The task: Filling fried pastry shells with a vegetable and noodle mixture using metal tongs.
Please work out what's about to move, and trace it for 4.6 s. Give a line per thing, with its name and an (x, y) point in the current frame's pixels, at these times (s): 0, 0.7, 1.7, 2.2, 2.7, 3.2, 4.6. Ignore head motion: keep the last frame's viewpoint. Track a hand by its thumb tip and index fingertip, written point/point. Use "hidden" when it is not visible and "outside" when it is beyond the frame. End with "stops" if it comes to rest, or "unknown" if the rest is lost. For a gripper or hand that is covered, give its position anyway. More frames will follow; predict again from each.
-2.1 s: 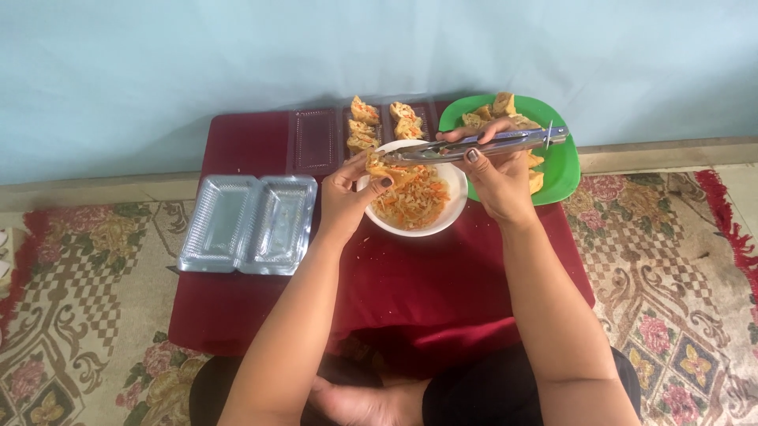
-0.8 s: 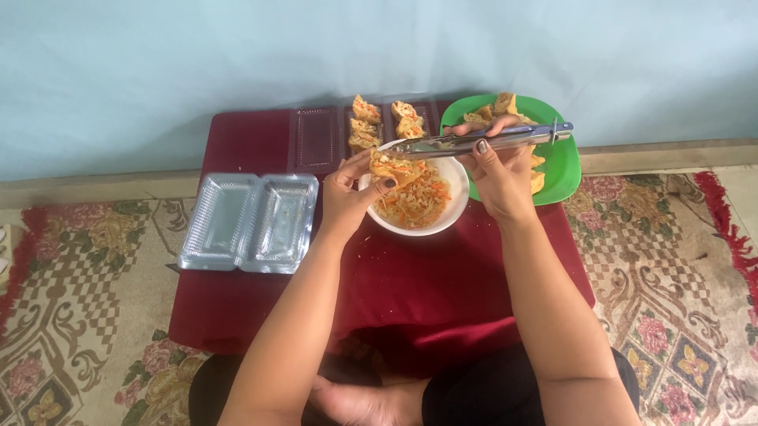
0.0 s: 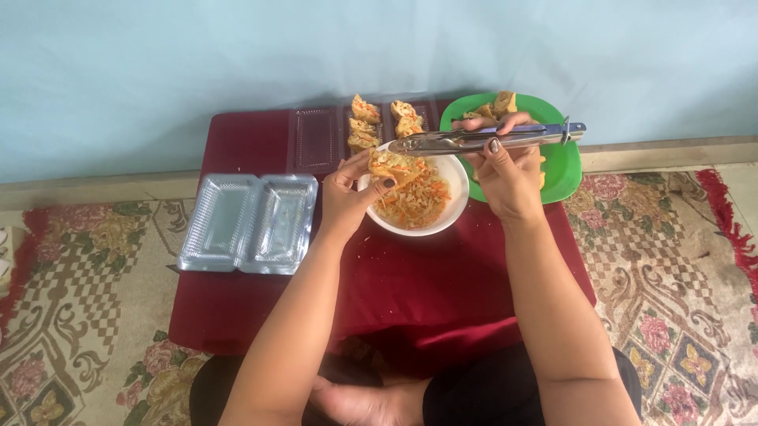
metal tongs: (486, 140) (478, 142) (522, 130) (515, 149) (509, 186) (518, 163) (518, 163)
left hand: (395, 183)/(381, 160) (396, 183)/(382, 162) (394, 186)/(378, 160) (397, 180)/(380, 150) (396, 173)/(374, 139) (393, 178)/(376, 143) (399, 177)/(388, 148)
right hand: (493, 137)/(505, 131) (477, 140)/(492, 135) (517, 125)/(544, 119) (485, 141)/(536, 131) (483, 227)/(497, 182) (419, 199)/(418, 152) (397, 183)/(387, 155)

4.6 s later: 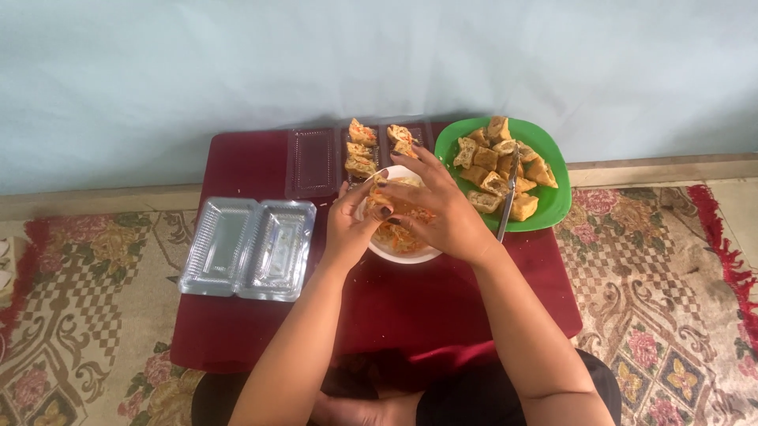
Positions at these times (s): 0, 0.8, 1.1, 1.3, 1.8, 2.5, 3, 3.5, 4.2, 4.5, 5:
left hand: (395, 207)/(384, 177) (401, 212)/(391, 179) (408, 227)/(399, 186) (406, 218)/(396, 194) (406, 220)/(396, 202) (395, 213)/(392, 199) (397, 217)/(392, 204) (399, 221)/(393, 206) (394, 217)/(393, 202) stops
right hand: (392, 216)/(382, 189) (396, 214)/(393, 198) (397, 212)/(395, 198) (398, 210)/(392, 195) (402, 205)/(396, 203) (403, 213)/(401, 192) (416, 200)/(402, 199) (408, 198)/(414, 196) (399, 229)/(388, 198) (392, 221)/(389, 201) (400, 215)/(397, 199)

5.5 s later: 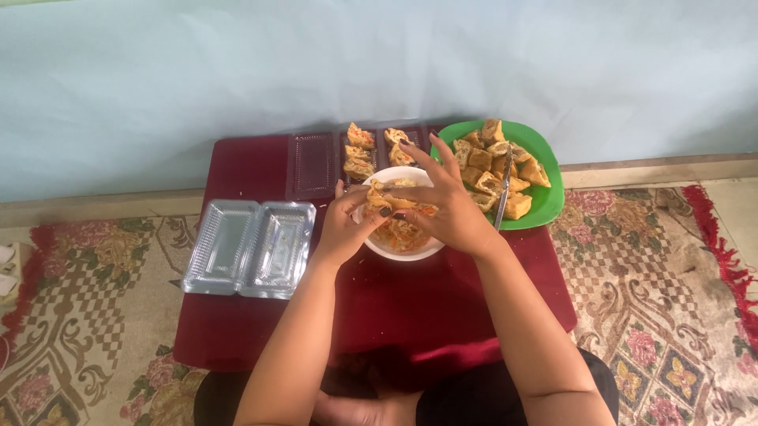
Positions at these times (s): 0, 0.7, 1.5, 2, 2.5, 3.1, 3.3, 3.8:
left hand: (392, 212)/(388, 200) (392, 219)/(378, 200) (388, 216)/(376, 199) (387, 216)/(377, 201) (387, 218)/(378, 204) (386, 219)/(377, 203) (386, 218)/(376, 201) (382, 217)/(372, 198)
right hand: (396, 214)/(391, 196) (403, 217)/(385, 209) (421, 201)/(396, 180) (414, 196)/(389, 183) (409, 210)/(380, 201) (400, 223)/(385, 210) (409, 204)/(396, 197) (460, 237)/(490, 198)

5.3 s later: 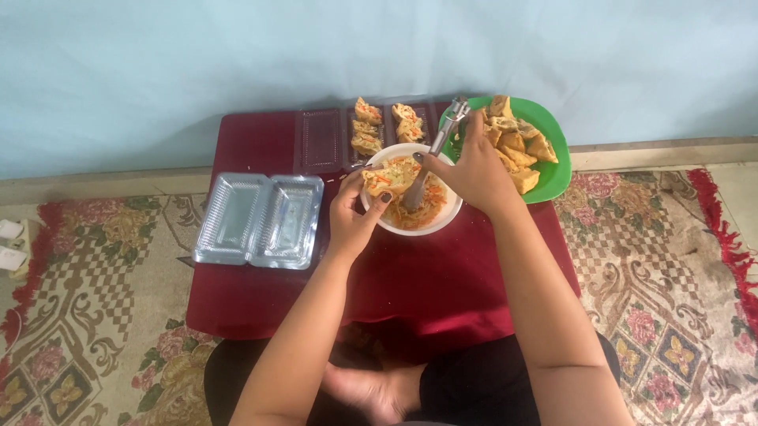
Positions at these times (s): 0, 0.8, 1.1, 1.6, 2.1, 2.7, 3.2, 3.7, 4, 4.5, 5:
metal tongs: (436, 150) (452, 154) (461, 151) (444, 165) (452, 164) (450, 166) (485, 142) (468, 137) (455, 137) stops
fried pastry shell: (386, 178) (374, 171) (376, 171) (374, 170) (374, 170) (373, 169) (378, 173) stops
left hand: (391, 194)/(379, 173) (376, 185)/(371, 169) (379, 184)/(370, 167) (378, 185)/(369, 169) (377, 184)/(369, 168) (375, 183)/(369, 169) (381, 185)/(373, 171) (382, 188)/(376, 172) stops
right hand: (420, 155)/(468, 118) (433, 159)/(440, 150) (441, 152)/(455, 143) (425, 170)/(433, 161) (436, 166)/(446, 158) (432, 168)/(443, 161) (485, 139)/(487, 132) (463, 134)/(466, 124) (454, 134)/(455, 124) (474, 128)/(469, 125) (480, 125)/(476, 123)

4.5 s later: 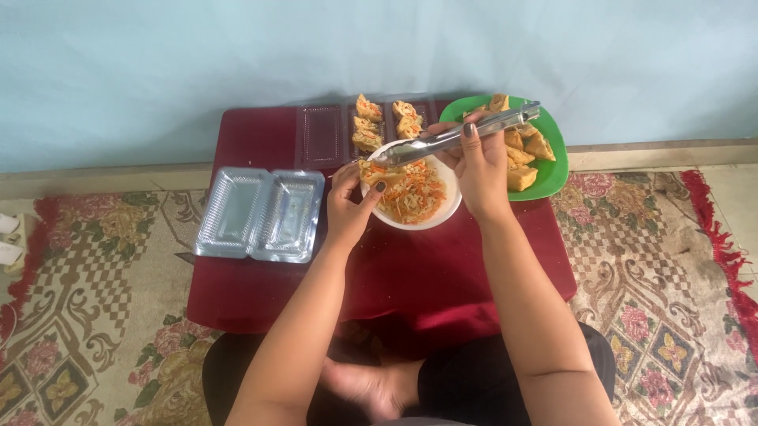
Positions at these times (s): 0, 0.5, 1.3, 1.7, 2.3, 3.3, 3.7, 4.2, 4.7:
metal tongs: (457, 134) (458, 135) (446, 140) (479, 141) (451, 160) (449, 163) (470, 136) (466, 128) (462, 128)
right hand: (474, 124)/(470, 121) (480, 121)/(476, 119) (467, 124)/(464, 123) (483, 135)/(485, 129) (438, 162)/(447, 153) (431, 166)/(442, 158) (477, 127)/(476, 124) (483, 114)/(480, 109) (470, 119)/(470, 112)

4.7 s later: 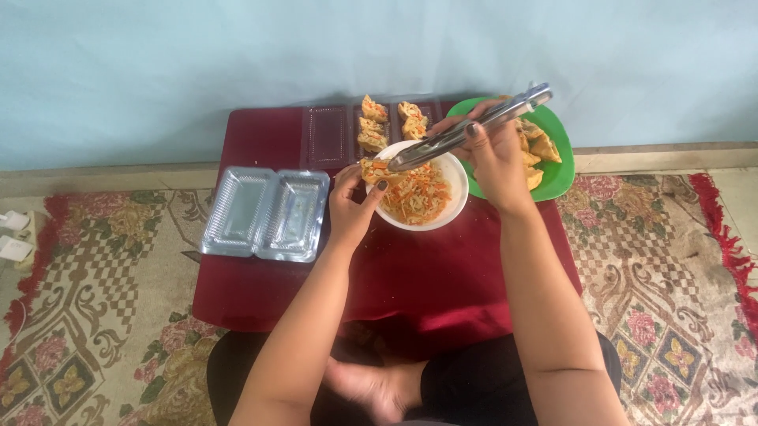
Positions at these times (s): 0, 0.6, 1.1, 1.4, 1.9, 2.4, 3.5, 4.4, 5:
metal tongs: (469, 128) (475, 133) (477, 133) (507, 132) (460, 162) (458, 161) (474, 144) stops
right hand: (477, 119)/(477, 112) (488, 127)/(487, 120) (492, 128)/(489, 120) (519, 125)/(517, 120) (447, 163)/(454, 157) (447, 159)/(454, 155) (476, 141)/(476, 132) (484, 144)/(484, 135) (492, 143)/(489, 136)

